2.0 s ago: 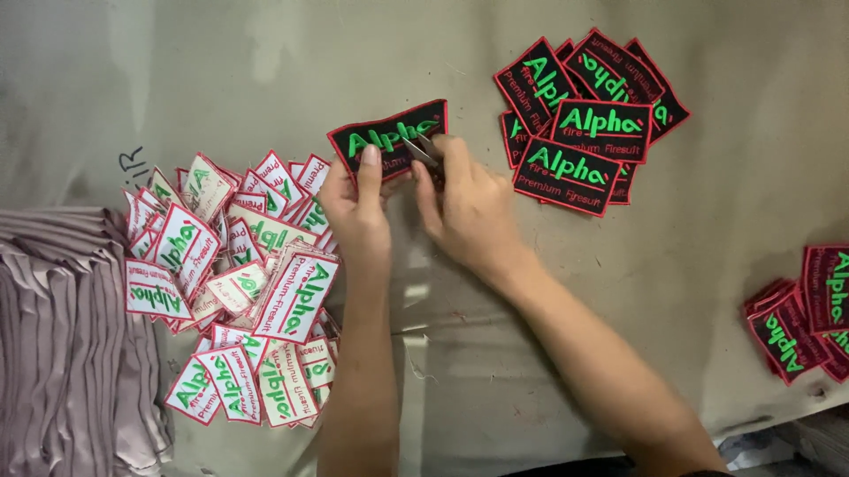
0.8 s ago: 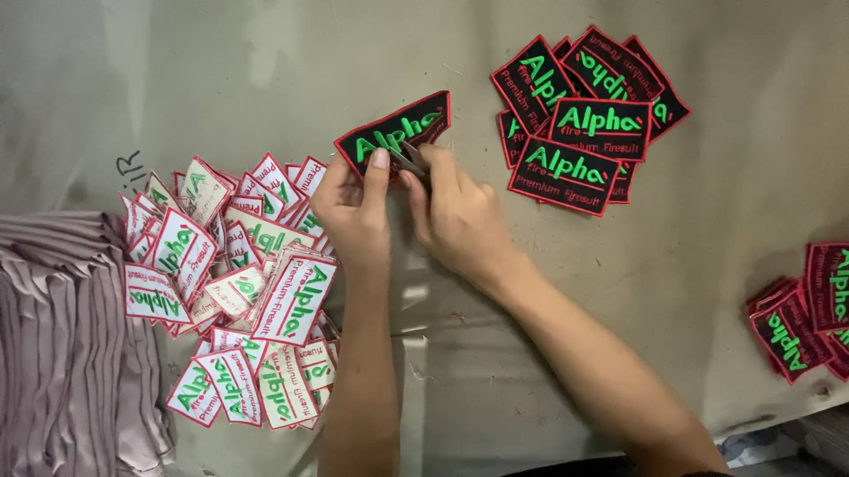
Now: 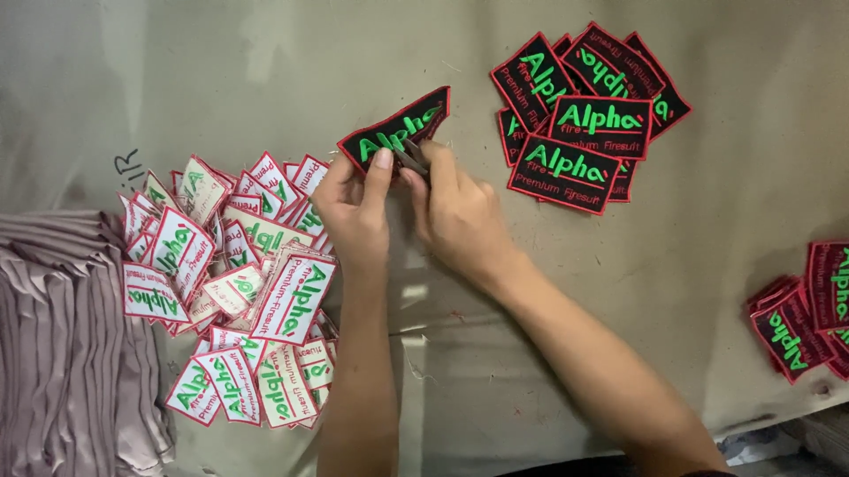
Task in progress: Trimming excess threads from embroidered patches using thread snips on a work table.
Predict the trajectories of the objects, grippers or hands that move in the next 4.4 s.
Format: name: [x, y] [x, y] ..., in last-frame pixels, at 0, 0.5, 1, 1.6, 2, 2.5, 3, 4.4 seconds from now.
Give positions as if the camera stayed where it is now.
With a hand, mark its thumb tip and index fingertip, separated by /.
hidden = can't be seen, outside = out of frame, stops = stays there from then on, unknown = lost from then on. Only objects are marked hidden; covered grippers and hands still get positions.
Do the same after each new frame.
left hand: [386, 155]/[387, 150] [385, 157]/[389, 144] [384, 155]/[389, 147] [385, 153]/[387, 148] [382, 148]/[389, 152] [386, 150]/[390, 153] [388, 154]/[397, 156] [372, 153]/[366, 139]
right hand: [405, 173]/[420, 148] [402, 177]/[413, 159] [407, 174]/[412, 167] [403, 172]/[414, 157] [405, 169]/[412, 159] [406, 168]/[413, 156] [406, 172]/[413, 159] [407, 168]/[417, 139]

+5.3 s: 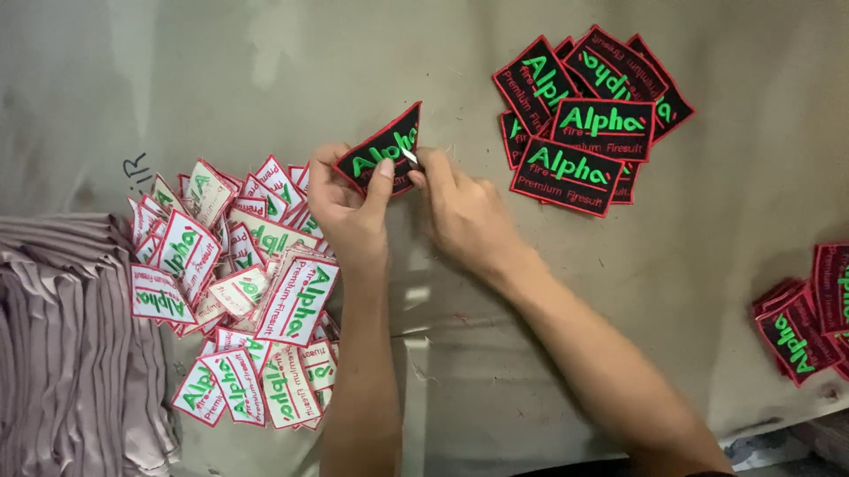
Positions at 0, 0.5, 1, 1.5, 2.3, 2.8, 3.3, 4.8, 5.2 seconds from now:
metal thread snips: [413, 159] [410, 166] [413, 164] [413, 163] [415, 161] [418, 160] [412, 166] [629, 223] [592, 204]
black Alpha patch with red border: [383, 154] [384, 154] [383, 153] [383, 152] [387, 150] [399, 160] [391, 153] [299, 177] [299, 177]
black Alpha patch with red border: [834, 288] [834, 288] [834, 288] [834, 288] [834, 288] [834, 288] [834, 288] [834, 288] [561, 214]
left hand: [386, 161]/[356, 162] [385, 161]/[352, 160] [379, 159]/[346, 161] [378, 159]/[344, 163] [382, 159]/[348, 167] [398, 164]/[367, 168] [388, 160]/[355, 162] [281, 198]/[293, 200] [215, 241]/[224, 241]
right hand: [413, 175]/[418, 166] [409, 178]/[412, 167] [404, 175]/[413, 158] [405, 177]/[417, 155] [409, 174]/[420, 155] [416, 171]/[426, 159] [413, 173]/[420, 170] [599, 240]/[638, 235] [569, 211]/[584, 204]

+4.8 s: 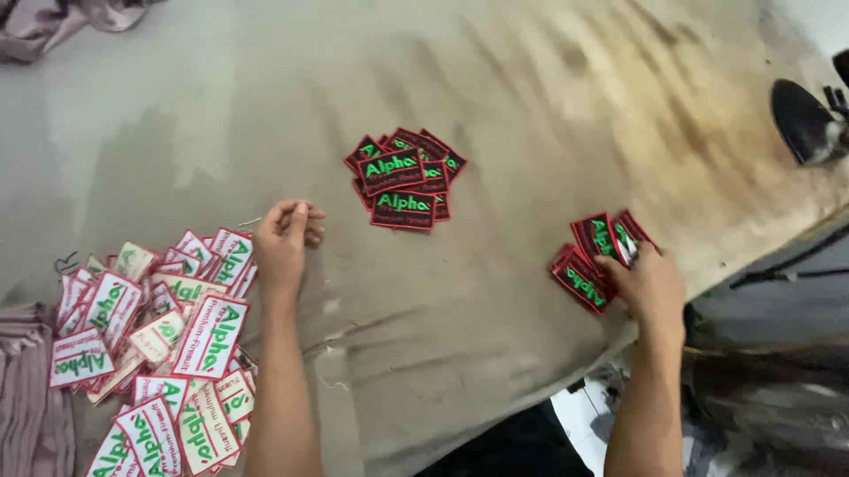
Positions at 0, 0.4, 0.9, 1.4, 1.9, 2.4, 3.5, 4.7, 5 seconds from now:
metal thread snips: [627, 246] [594, 227] [540, 215] [476, 167] [486, 183] [469, 174] [432, 179] [482, 193] [494, 187]
black Alpha patch with red border: [598, 240] [554, 219] [484, 215] [427, 189] [439, 188] [431, 188] [425, 184] [440, 216] [445, 208]
left hand: [304, 204]/[314, 207] [238, 241]/[246, 242] [227, 251]/[238, 249] [406, 188]/[399, 177] [399, 178]/[395, 167] [381, 175]/[376, 169] [391, 175]/[373, 156] [377, 169]/[385, 171] [402, 178]/[412, 164]
right hand: [599, 261]/[636, 258] [572, 232]/[585, 227] [508, 211]/[515, 204] [451, 174]/[456, 167] [463, 165]/[465, 167] [447, 179]/[478, 163] [433, 189]/[444, 168] [449, 202]/[449, 203] [455, 193]/[455, 197]

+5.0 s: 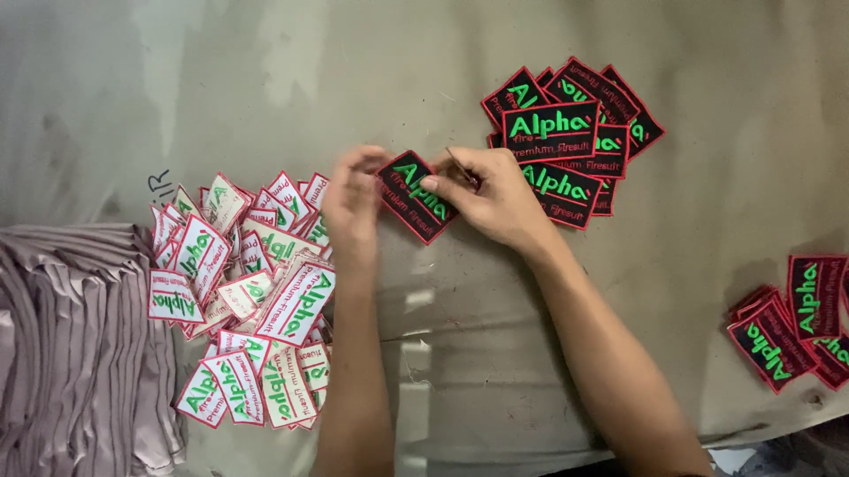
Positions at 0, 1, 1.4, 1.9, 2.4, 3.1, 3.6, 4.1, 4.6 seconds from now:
metal thread snips: [464, 172] [416, 186] [409, 186] [427, 162] [432, 157] [424, 170] [425, 177] stops
black Alpha patch with red border: [418, 196] [377, 177] [379, 175] [379, 177] [387, 176] [416, 217] [396, 211] stops
left hand: [370, 167]/[383, 154] [376, 173]/[383, 208] [378, 173]/[386, 207] [374, 173]/[380, 164] [388, 171]/[388, 163] [407, 183]/[398, 171] [389, 174]/[392, 171] [386, 172]/[387, 164] [383, 172]/[386, 167]
right hand: [427, 181]/[427, 185] [411, 196]/[419, 176] [412, 191]/[421, 186] [423, 178]/[437, 163] [432, 165]/[438, 166] [418, 184]/[432, 167] [419, 188]/[431, 174] [421, 191]/[433, 180] [422, 187]/[440, 186]

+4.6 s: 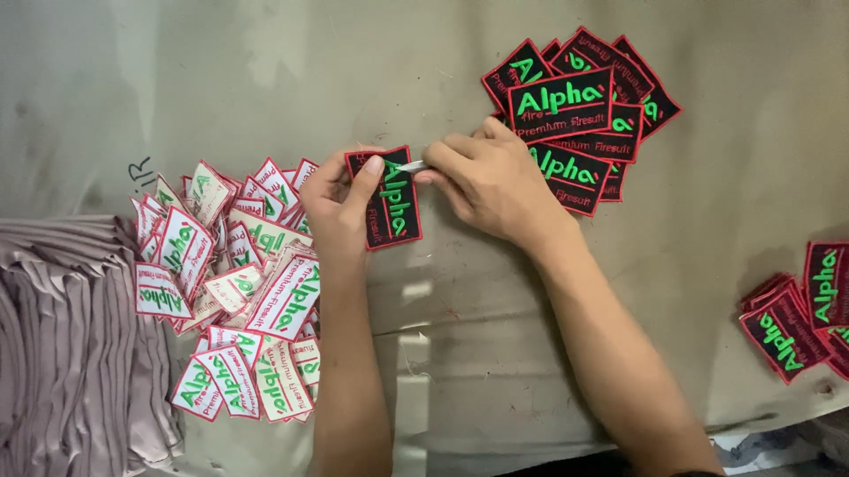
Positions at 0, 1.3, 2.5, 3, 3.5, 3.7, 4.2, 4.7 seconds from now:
metal thread snips: [417, 166] [455, 155] [394, 158] [395, 157] [392, 161] [393, 158] [402, 153] [413, 147]
black Alpha patch with red border: [386, 196] [412, 169] [407, 115] [413, 121] [412, 123] [414, 125] [405, 128] [402, 129]
left hand: [376, 157]/[380, 152] [338, 155]/[383, 160] [358, 152]/[361, 146] [372, 159]/[380, 143] [377, 158]/[387, 135] [376, 158]/[388, 139] [355, 153]/[360, 132] [366, 155]/[364, 139]
right hand: [418, 173]/[438, 172] [430, 154]/[451, 163] [395, 171]/[407, 152] [398, 172]/[408, 159] [396, 171]/[405, 163] [399, 170]/[406, 166] [395, 168]/[414, 157] [409, 164]/[425, 147]

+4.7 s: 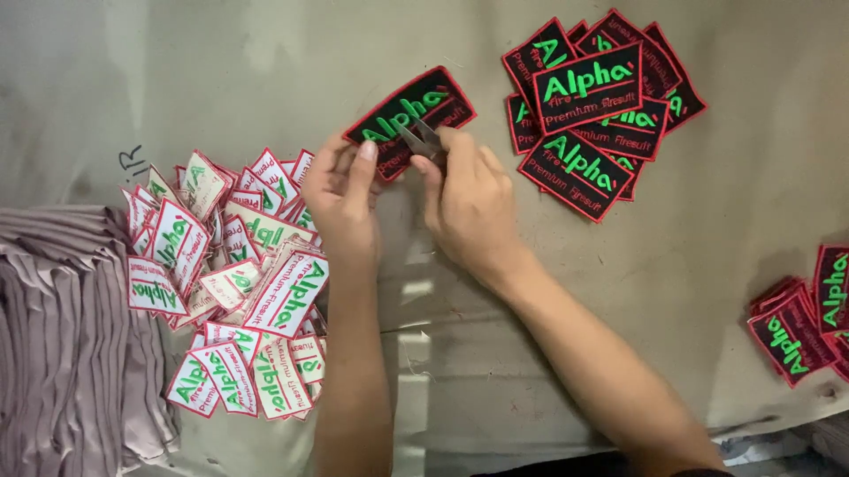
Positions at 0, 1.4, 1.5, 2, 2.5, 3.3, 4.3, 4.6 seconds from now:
metal thread snips: [422, 140] [417, 145] [412, 145] [406, 156] [408, 156] [416, 146] [400, 159] [398, 160]
black Alpha patch with red border: [410, 121] [390, 117] [387, 115] [376, 100] [370, 90] [393, 88] [372, 80] [377, 80]
left hand: [371, 147]/[370, 130] [350, 148]/[347, 130] [346, 147]/[343, 128] [343, 142]/[340, 134] [348, 140]/[346, 139] [368, 143]/[364, 140] stops
right hand: [417, 158]/[434, 141] [416, 161]/[426, 153] [409, 162]/[425, 152] [397, 167]/[413, 155] [400, 167]/[413, 153] [413, 163]/[427, 147] [399, 174]/[411, 163] [400, 175]/[408, 168]

